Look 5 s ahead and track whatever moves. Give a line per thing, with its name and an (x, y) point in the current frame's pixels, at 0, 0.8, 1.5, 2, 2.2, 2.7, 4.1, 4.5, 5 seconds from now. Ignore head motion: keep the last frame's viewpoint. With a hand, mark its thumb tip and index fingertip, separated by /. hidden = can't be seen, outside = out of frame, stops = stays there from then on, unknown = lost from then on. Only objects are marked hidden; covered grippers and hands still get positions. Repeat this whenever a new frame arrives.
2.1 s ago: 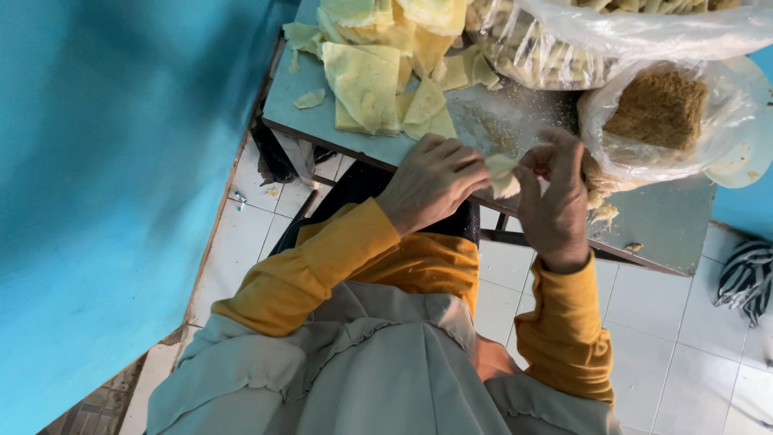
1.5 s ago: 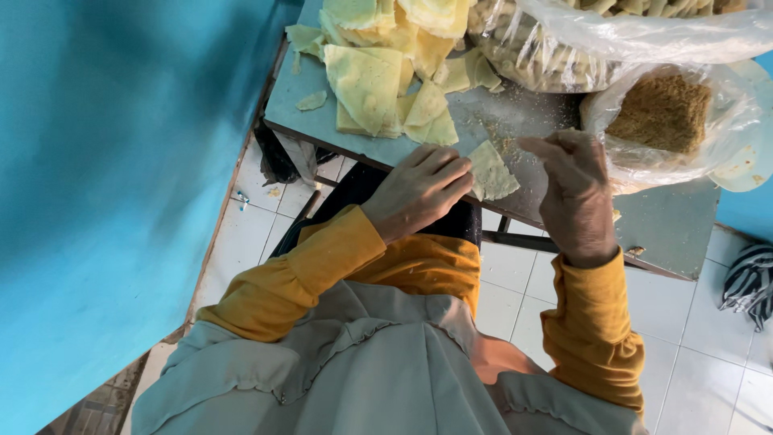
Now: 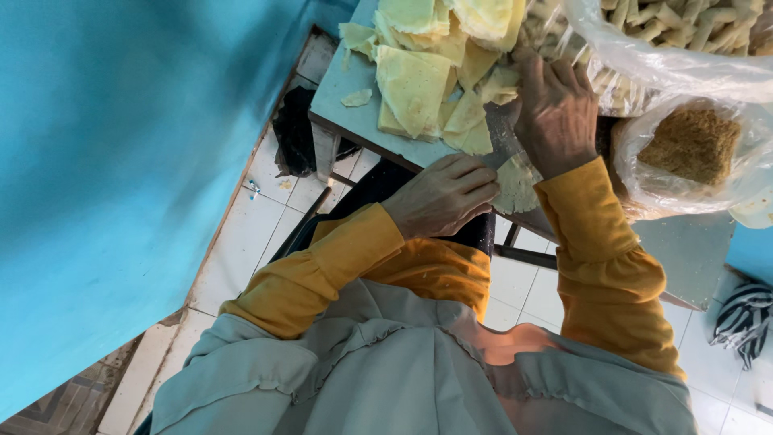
small torn pastry wrapper scrap: (501, 85) (541, 156) (541, 163) (532, 163) (529, 173) (557, 170) (520, 178) hidden hidden
left hand: (487, 213)/(495, 191) (532, 148)/(525, 142) (520, 156)/(534, 141) (523, 162)/(523, 155) (517, 143)/(517, 137) (524, 65)/(527, 51) (498, 208)/(500, 204) (505, 196)/(502, 189) (493, 199)/(485, 187)
right hand: (527, 80)/(522, 67) (576, 139)/(581, 89) (577, 156)/(602, 104) (538, 172)/(572, 116) (555, 176)/(581, 127) (563, 177)/(595, 129) (527, 196)/(572, 150) (704, 189)/(725, 169) (639, 153)/(658, 135)

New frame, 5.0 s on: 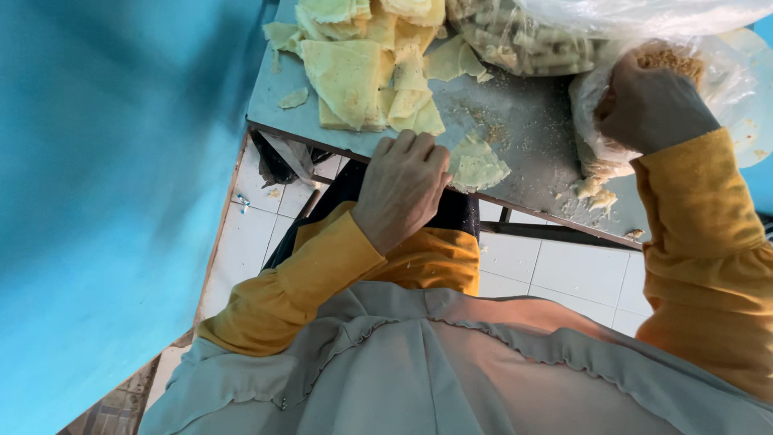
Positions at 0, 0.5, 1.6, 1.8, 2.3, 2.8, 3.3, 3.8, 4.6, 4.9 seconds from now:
pale yellow pastry wrapper with ragged edges: (477, 164) (477, 164) (478, 165) (479, 164) (473, 153) (476, 142) (482, 163) (478, 162) (476, 148) (475, 143)
left hand: (448, 180)/(438, 169) (443, 177)/(436, 162) (442, 191)/(458, 171) (445, 194)/(462, 172) (466, 182)/(468, 171) (466, 179)/(467, 165) (464, 170)/(469, 156) (470, 165)/(467, 157) (470, 151)/(463, 150) (465, 168)/(466, 152)
right hand: (606, 108)/(622, 85) (558, 134)/(571, 107) (512, 167)/(510, 137) (521, 171)/(505, 130) (484, 190)/(485, 145) (489, 158)/(487, 126) (481, 154)/(484, 113) (486, 158)/(488, 120) (479, 160)/(476, 98) (488, 158)/(494, 124)

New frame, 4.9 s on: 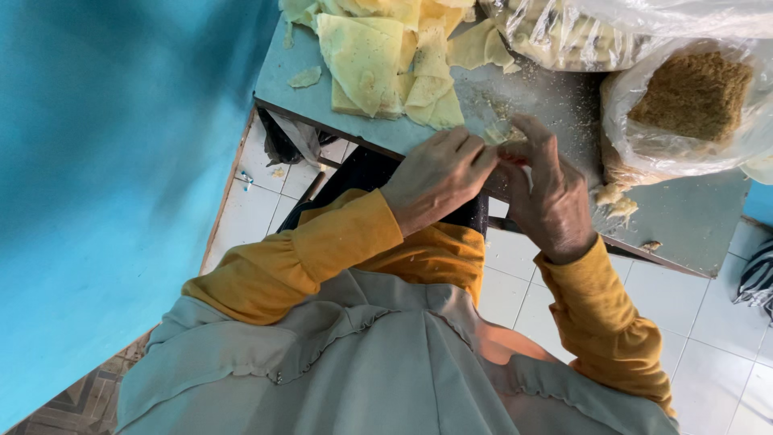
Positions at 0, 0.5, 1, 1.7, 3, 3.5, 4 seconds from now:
pale yellow pastry wrapper with ragged edges: (495, 139) (494, 142) (492, 144) (482, 128) hidden hidden hidden
pale yellow triangular pastry wrapper: (437, 106) (437, 106) (437, 106) (437, 106) (452, 106) (482, 131) (488, 145)
left hand: (482, 165)/(485, 149) (482, 160)/(480, 148) (474, 179)/(471, 156) (410, 115)/(434, 56) (396, 86)/(404, 55) (491, 110)/(500, 94) (461, 195)/(465, 168)
right hand: (507, 156)/(519, 121) (507, 140)/(519, 91) (500, 159)/(519, 117) (491, 124)/(510, 67) (490, 82)/outside (504, 163)/(562, 105) (624, 253)/(607, 198)

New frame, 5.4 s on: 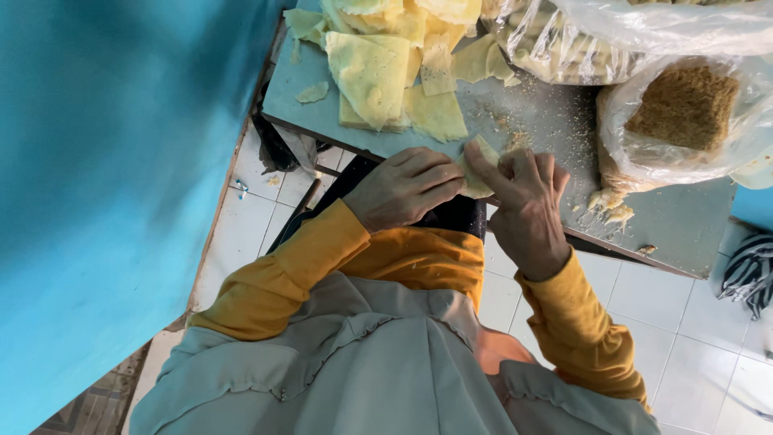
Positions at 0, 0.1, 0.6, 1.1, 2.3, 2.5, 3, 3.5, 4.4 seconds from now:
left hand: (443, 198)/(458, 184) (443, 194)/(459, 183) (450, 189)/(461, 182) (442, 191)/(456, 183) (448, 187)/(457, 180) (450, 198)/(467, 176) (460, 191)/(469, 178) (469, 186)/(469, 166) (470, 170)/(464, 162)
right hand: (494, 189)/(468, 150) (496, 196)/(471, 175) (645, 112)/(654, 104) (676, 103)/(701, 91) (480, 193)/(496, 184) (495, 188)/(498, 183) (485, 186)/(498, 151) (490, 180)/(495, 151) (493, 163)/(505, 123)

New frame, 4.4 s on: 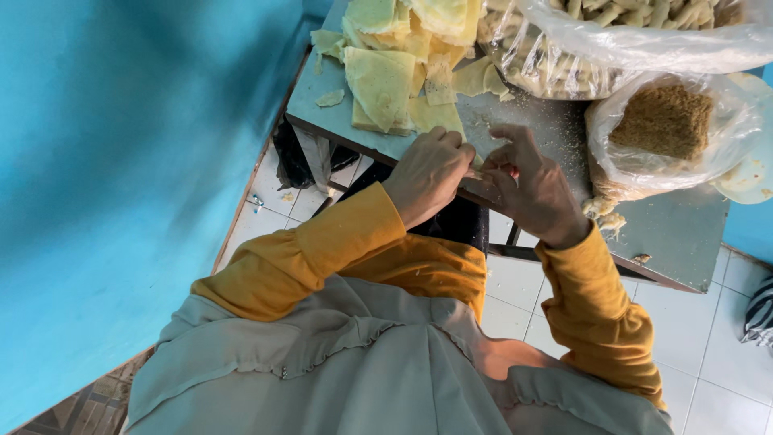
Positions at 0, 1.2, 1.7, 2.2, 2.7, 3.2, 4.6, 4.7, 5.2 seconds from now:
pale yellow triangular pastry wrapper: (437, 116) (437, 116) (442, 122) (439, 125) (457, 105) (476, 151) (494, 173) stops
left hand: (468, 172)/(463, 165) (401, 122)/(422, 80) (418, 122)/(430, 100) (428, 145)/(425, 131) (455, 115)/(440, 90) (463, 147)/(461, 110) (463, 195)/(471, 177) stops
right hand: (489, 166)/(498, 127) (646, 62)/(644, 39) (453, 115)/(463, 86) (454, 117)/(463, 97) (476, 122)/(497, 96) (485, 148)/(511, 114) (621, 260)/(586, 230) (614, 241)/(586, 225) (525, 180)/(505, 142)

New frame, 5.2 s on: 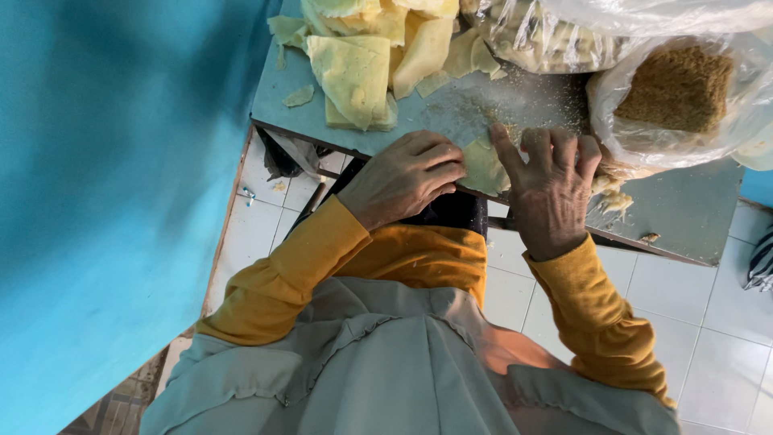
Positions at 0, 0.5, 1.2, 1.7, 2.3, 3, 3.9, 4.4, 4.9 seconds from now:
pale yellow triangular pastry wrapper: (483, 168) (481, 165) (481, 165) (481, 165) (482, 169) (481, 164) (483, 152) stops
left hand: (453, 193)/(461, 174) (459, 177)/(447, 163) (455, 172)/(441, 158) (447, 170)/(440, 162) (452, 175)/(454, 166) (456, 191)/(475, 173) (470, 187)/(478, 172) (479, 154)/(472, 148) (468, 152)/(472, 145)
right hand: (522, 168)/(498, 129) (656, 127)/(637, 121) (642, 99)/(683, 73) (476, 205)/(490, 181) (517, 180)/(521, 136) (505, 182)/(509, 141) (498, 164)/(502, 122) (498, 161)/(504, 105) (503, 157)/(514, 112)

